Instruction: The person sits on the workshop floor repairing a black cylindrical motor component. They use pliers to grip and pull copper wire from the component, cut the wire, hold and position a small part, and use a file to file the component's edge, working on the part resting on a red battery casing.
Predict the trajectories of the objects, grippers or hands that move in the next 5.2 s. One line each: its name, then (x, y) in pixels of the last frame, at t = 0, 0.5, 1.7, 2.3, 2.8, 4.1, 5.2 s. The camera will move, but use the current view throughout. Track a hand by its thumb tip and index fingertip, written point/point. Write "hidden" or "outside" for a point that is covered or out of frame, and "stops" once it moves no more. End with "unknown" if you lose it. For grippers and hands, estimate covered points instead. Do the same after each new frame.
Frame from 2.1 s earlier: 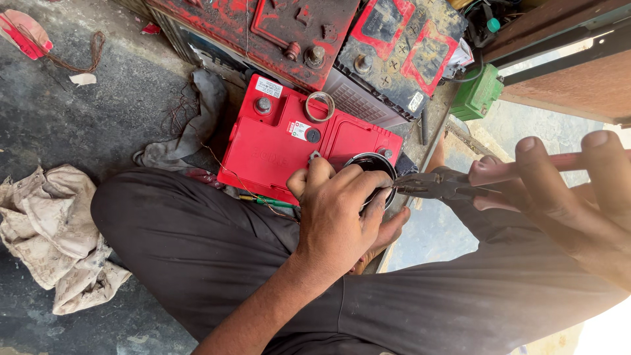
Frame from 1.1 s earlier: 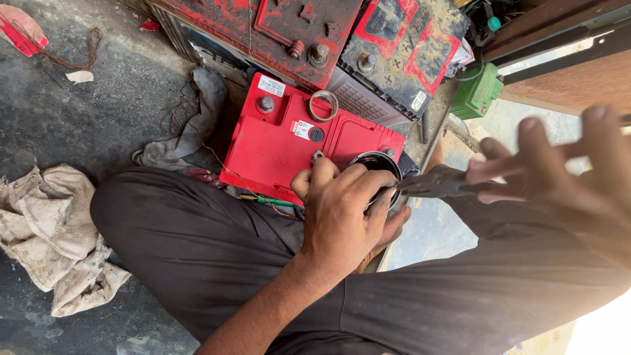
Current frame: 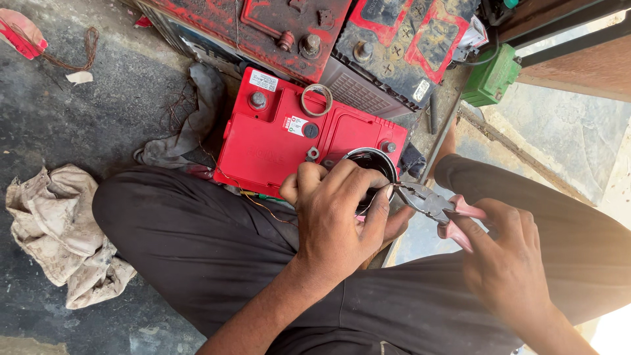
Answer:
pink-handled pliers: (449, 212) (475, 188) (464, 230) (461, 225) (465, 210) (509, 244) (494, 268)
thin copper wire: (278, 219) (274, 227) (277, 222) (273, 222) (270, 225) (274, 222) (302, 260)
left hand: (390, 198)/(382, 190) (389, 204)/(384, 200) (388, 197)/(383, 188) (383, 198)/(380, 187) (382, 199)/(380, 188) (388, 219)/(399, 208) (403, 277)/(414, 260)
right hand: (473, 242)/(454, 219) (486, 186)/(502, 164) (513, 277)/(501, 274) (549, 303)/(510, 284) (562, 252)/(503, 237) (536, 262)/(536, 257) (517, 281)/(519, 252)

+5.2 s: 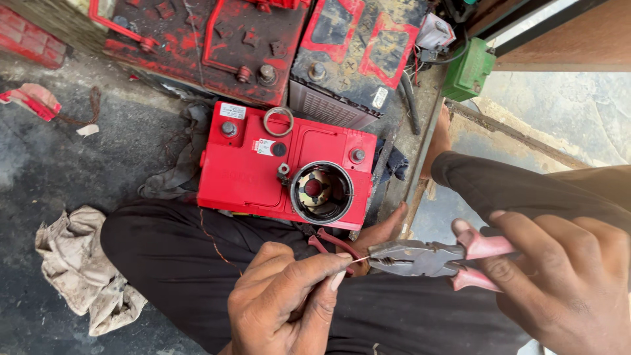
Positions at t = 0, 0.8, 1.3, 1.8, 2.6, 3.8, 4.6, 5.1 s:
pink-handled pliers: (458, 260) (429, 257) (414, 244) (402, 234) (422, 256) (445, 248) (434, 231) (422, 240)
thin copper wire: (234, 266) hidden hidden hidden (215, 251) (216, 256) (213, 244) (220, 243)
left hand: (337, 275)/(338, 257) (372, 265)/(382, 256) unknown
right hand: (486, 271)/(477, 242) (459, 286)/(445, 241) unknown

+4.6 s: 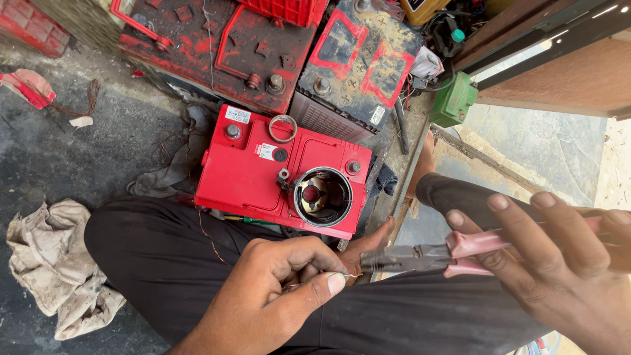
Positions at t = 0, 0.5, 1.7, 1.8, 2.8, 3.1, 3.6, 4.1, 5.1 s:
pink-handled pliers: (449, 256) (437, 266) (422, 264) (422, 265) (432, 274) (430, 274) (408, 212) (420, 216) (395, 196)
thin copper wire: (220, 257) (227, 257) (224, 255) (225, 255) (247, 256) (243, 256) (236, 242) (232, 235) (214, 242)
left hand: (339, 283)/(341, 286) (341, 278)/(340, 282) (342, 278)/(334, 283) (342, 276)/(336, 282) (345, 288)/(340, 285) (345, 286)/(341, 285) (330, 211)/(342, 190) (329, 207)/(334, 194) (310, 214)/(306, 198)
right hand: (474, 268)/(462, 224) (473, 263)/(466, 247) (459, 281)/(453, 254) (460, 275)/(452, 253) (454, 285)/(458, 265) (453, 279)/(451, 259) (453, 248)/(420, 216) (469, 241)/(441, 213) (441, 210)/(418, 180)

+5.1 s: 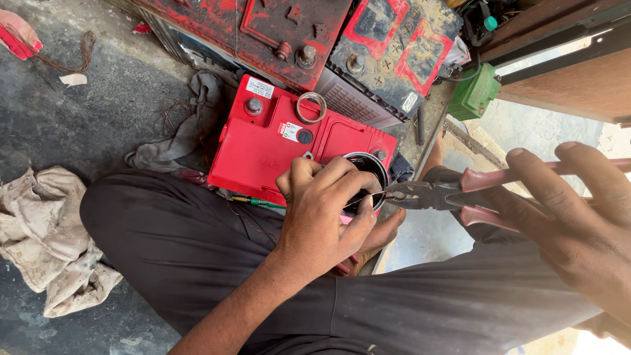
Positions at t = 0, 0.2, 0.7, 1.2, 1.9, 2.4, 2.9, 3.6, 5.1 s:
pink-handled pliers: (459, 195) (459, 196) (452, 195) (453, 200) (456, 229) (471, 205) (454, 206) (465, 205) (460, 217)
thin copper wire: (266, 234) (264, 238) (262, 237) (264, 233) (286, 228) (275, 221) (273, 219) (274, 217) (275, 209)
left hand: (373, 210)/(373, 193) (373, 209)/(371, 194) (367, 208)/(365, 192) (380, 208)/(373, 193) (385, 203)/(386, 204) (384, 198)/(380, 197) (381, 200)/(380, 194) (382, 195)/(379, 196) (377, 193)/(376, 192)
right hand: (511, 215)/(493, 181) (541, 212)/(491, 187) (516, 215)/(481, 183) (494, 226)/(499, 203) (545, 261)/(521, 265) (555, 228)/(496, 199) (561, 223)/(478, 202) (553, 248)/(482, 206) (543, 252)/(529, 248)

